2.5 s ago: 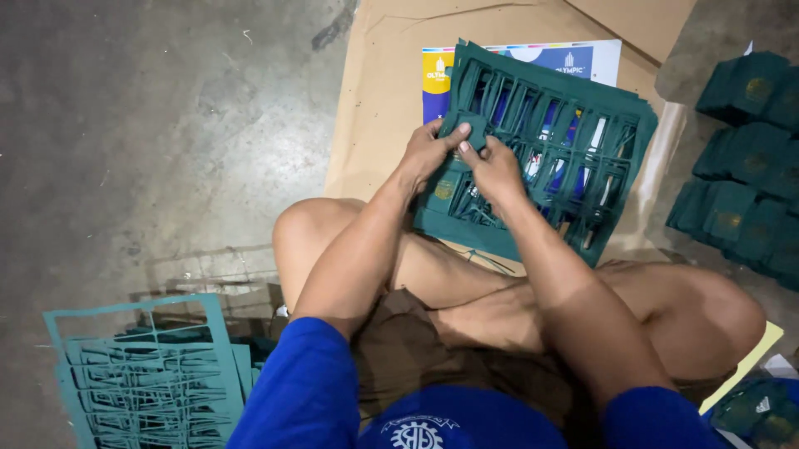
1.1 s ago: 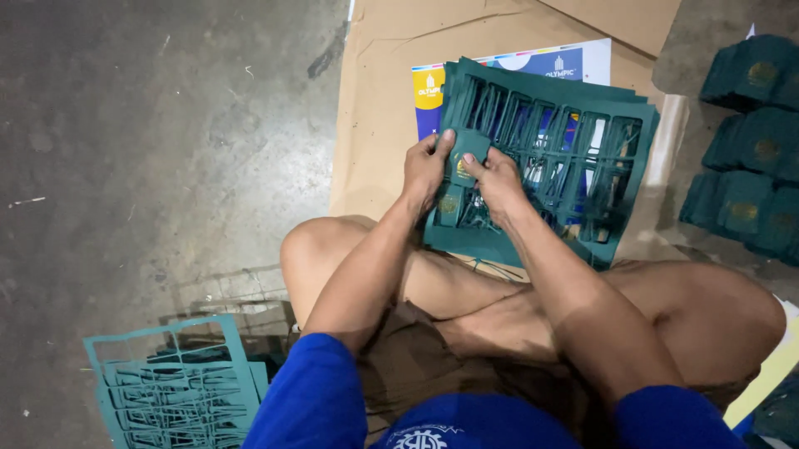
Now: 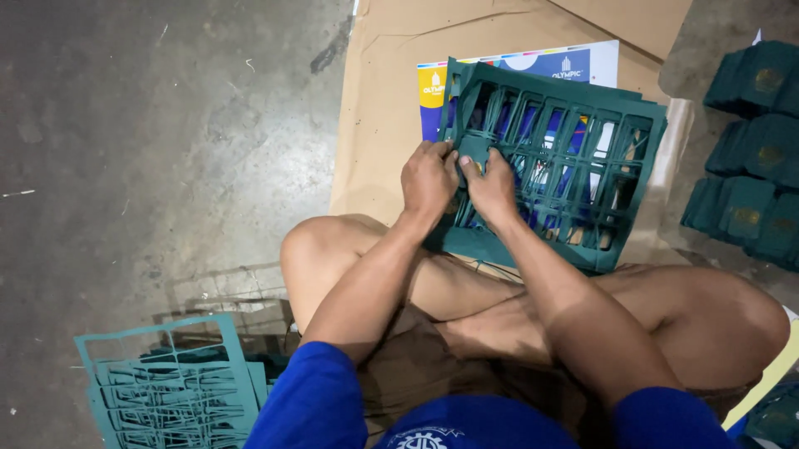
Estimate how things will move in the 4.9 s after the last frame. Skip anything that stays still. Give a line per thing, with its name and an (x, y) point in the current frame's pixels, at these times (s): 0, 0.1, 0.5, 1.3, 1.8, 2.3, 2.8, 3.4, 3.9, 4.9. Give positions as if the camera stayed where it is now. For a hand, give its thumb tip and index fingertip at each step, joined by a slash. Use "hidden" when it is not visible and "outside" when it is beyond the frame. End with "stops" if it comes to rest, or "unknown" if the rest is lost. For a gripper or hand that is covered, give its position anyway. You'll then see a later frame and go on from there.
single green card with gold logo: (472, 157) (474, 157) (476, 156) (476, 160) (477, 157) (479, 158) (481, 157) (479, 161) (484, 160) (489, 166)

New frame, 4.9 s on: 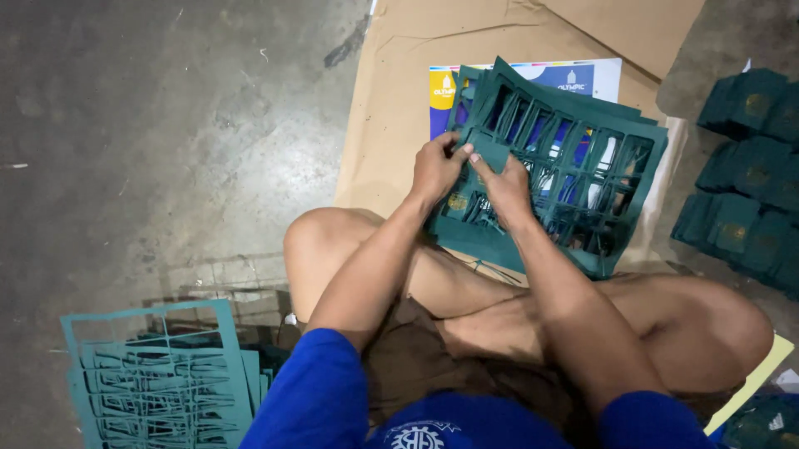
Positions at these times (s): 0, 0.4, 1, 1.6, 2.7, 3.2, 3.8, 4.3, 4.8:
stack of green die-cut sheets: (549, 171) (545, 169) (545, 170) (550, 171) (542, 171) (530, 170) stops
single green card with gold logo: (489, 162) (486, 163) (492, 170) (494, 170) (491, 172) (496, 159) (479, 152) (502, 110) (398, 110)
left hand: (469, 147)/(459, 141) (465, 149)/(463, 150) (458, 158)/(450, 132) (474, 168)/(464, 151) (462, 154)/(440, 138) (466, 153)/(449, 141) (462, 152)/(457, 152) (458, 132)/(457, 148) (466, 149)/(455, 148)
right hand: (472, 158)/(476, 153) (474, 157)/(472, 157) (479, 169)/(479, 158) (509, 146)/(488, 150) (481, 166)/(500, 164) (493, 158)/(493, 144) (470, 160)/(477, 131) (504, 113)/(517, 103) (492, 84)/(495, 69)

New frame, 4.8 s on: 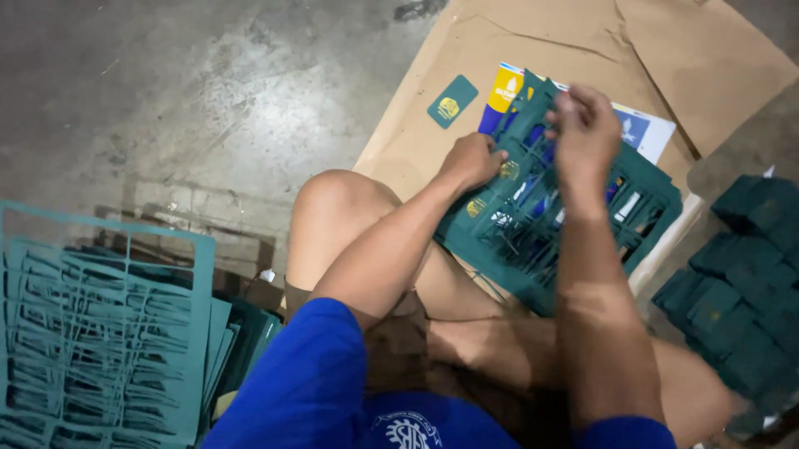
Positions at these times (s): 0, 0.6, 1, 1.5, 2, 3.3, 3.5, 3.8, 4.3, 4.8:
small bundle of green cards with gold logos: (511, 165) (506, 170) (503, 164) (515, 170) (503, 167) (513, 170) (513, 181) (519, 177) (509, 174) (511, 174)
left hand: (504, 157)/(491, 152) (513, 171)/(499, 153) (517, 158)/(509, 161) (522, 155)/(525, 160) (516, 161)/(509, 156) (517, 165)/(516, 144) (522, 172)/(523, 164) (524, 170)/(529, 169) (507, 163)/(510, 162) (507, 167)/(516, 165)
right hand: (561, 104)/(569, 90) (525, 188)/(523, 175) (542, 167)/(565, 142) (542, 173)/(559, 145) (542, 174)/(556, 144) (533, 183)/(542, 171) (536, 182)/(541, 168) (537, 178)/(542, 166) (532, 179)/(539, 163) (531, 183)/(544, 160)

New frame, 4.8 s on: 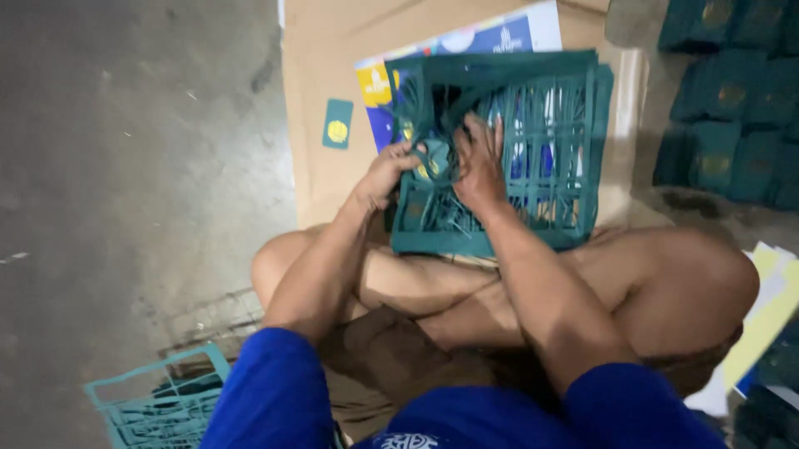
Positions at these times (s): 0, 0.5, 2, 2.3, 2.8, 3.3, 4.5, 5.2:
left hand: (424, 157)/(432, 149) (427, 160)/(435, 150) (425, 157)/(426, 153) (420, 149)/(428, 153) (414, 151)/(422, 159) (421, 155)/(410, 155) stops
right hand: (460, 153)/(457, 127) (457, 157)/(458, 133) (429, 164)/(452, 151) (446, 151)/(447, 156) (427, 161)/(435, 164) (433, 163)/(448, 169) (445, 179)/(443, 162) (434, 161)/(451, 179)

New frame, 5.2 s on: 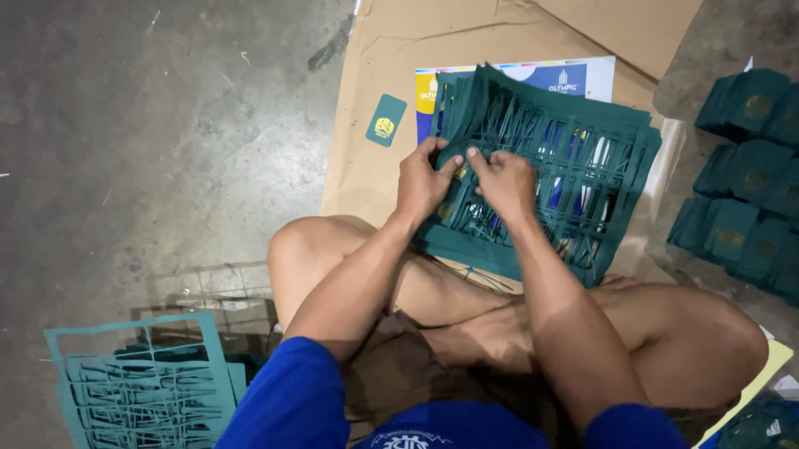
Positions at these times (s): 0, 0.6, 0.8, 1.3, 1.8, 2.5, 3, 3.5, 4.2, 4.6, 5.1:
small bundle of green cards with gold logos: (464, 167) (462, 162) (466, 165) (462, 162) (469, 168) (478, 176) (480, 166) (472, 171) (485, 171) (491, 169) (494, 167)
left hand: (459, 158)/(445, 145) (449, 148)/(445, 149) (468, 158)/(447, 151) (449, 150)/(438, 146) (455, 155)/(453, 153) (465, 163)/(449, 143) (469, 154)/(450, 146) (462, 151)/(462, 147) (471, 159)/(462, 167) (463, 147)/(461, 157) (472, 151)/(479, 145)
right hand: (471, 155)/(481, 177) (474, 160)/(481, 176) (471, 161)/(475, 169) (474, 158)/(477, 168) (461, 166)/(468, 165) (467, 172)/(471, 165) (464, 165)/(468, 158) (472, 167)/(471, 157) (484, 167)/(478, 165) (496, 163)/(488, 161) (494, 164)/(486, 153)

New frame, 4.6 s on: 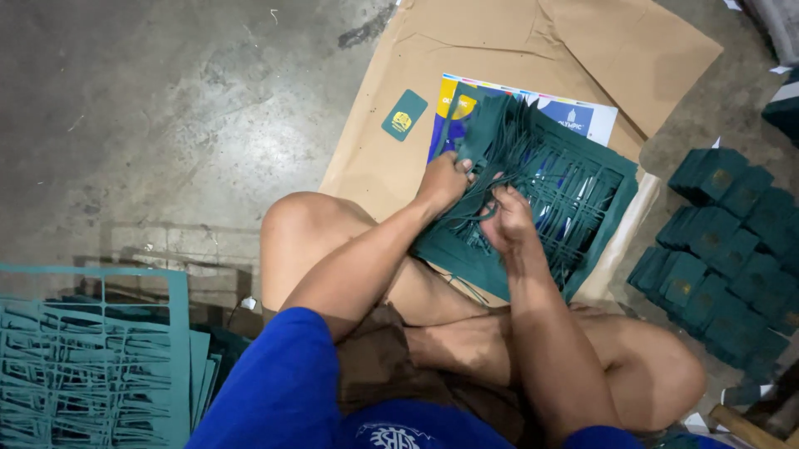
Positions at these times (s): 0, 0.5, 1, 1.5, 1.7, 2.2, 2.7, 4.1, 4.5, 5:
left hand: (470, 161)/(465, 170) (485, 165)/(490, 162) (485, 158)/(486, 156) (485, 166)/(478, 151) (487, 162)/(482, 149) (490, 172)/(486, 155) (475, 173)/(470, 152) (484, 196)/(478, 169) (486, 199)/(486, 171) (485, 201)/(477, 183)
right hand: (498, 182)/(490, 179) (497, 182)/(491, 171) (499, 183)/(489, 175) (501, 188)/(497, 182) (503, 190)/(500, 186) (508, 184)/(502, 180) (508, 195)/(510, 190) (505, 189)/(511, 189) (517, 171)/(499, 174) (522, 175)/(504, 176)

